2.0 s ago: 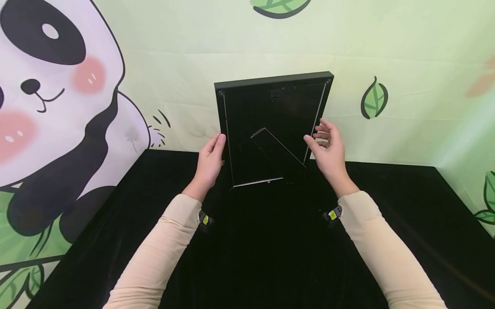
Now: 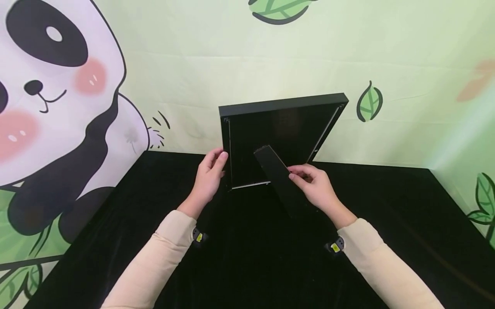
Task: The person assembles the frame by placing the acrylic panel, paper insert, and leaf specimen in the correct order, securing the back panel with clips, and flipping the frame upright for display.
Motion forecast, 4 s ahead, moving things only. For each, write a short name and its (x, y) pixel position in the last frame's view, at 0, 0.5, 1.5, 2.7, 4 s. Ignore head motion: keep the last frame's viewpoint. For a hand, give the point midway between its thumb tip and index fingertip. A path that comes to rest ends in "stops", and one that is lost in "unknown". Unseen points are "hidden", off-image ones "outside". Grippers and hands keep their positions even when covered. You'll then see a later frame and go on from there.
black picture frame with leaves: (277, 141) (280, 145) (283, 153) stops
left hand: (225, 152) (226, 158) (228, 165) (225, 167) (230, 179)
right hand: (283, 171) (285, 179) (287, 189) (351, 120) (340, 115)

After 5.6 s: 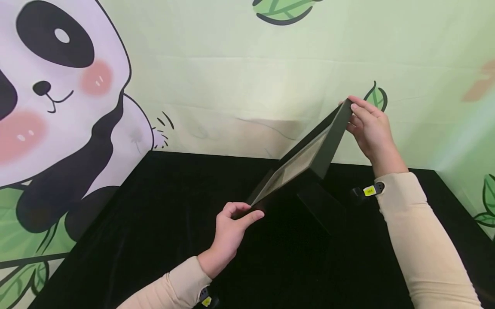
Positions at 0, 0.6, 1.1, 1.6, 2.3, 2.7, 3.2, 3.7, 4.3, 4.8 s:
black picture frame with leaves: (301, 164) (302, 168) (302, 169) (302, 169) (303, 170) (303, 170) (305, 170) (304, 169) (295, 171) (289, 172)
left hand: (254, 205) (267, 215) (267, 216) (255, 197) (265, 155) (275, 154) (280, 153) (279, 155) (263, 156) (246, 162)
right hand: (337, 105) (334, 103) (335, 103) (350, 109) (363, 156) (351, 170) (337, 173) (335, 171) (339, 161) (345, 145)

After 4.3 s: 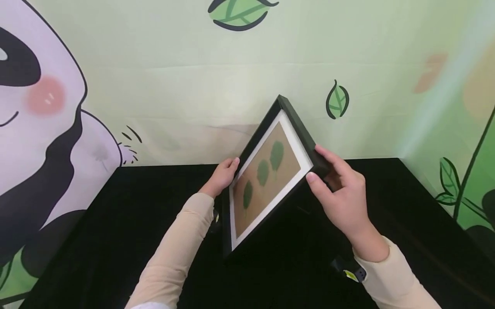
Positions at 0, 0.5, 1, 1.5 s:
left hand: (237, 161) (221, 168) (218, 176) unknown
right hand: (304, 161) (309, 144) (319, 130) unknown

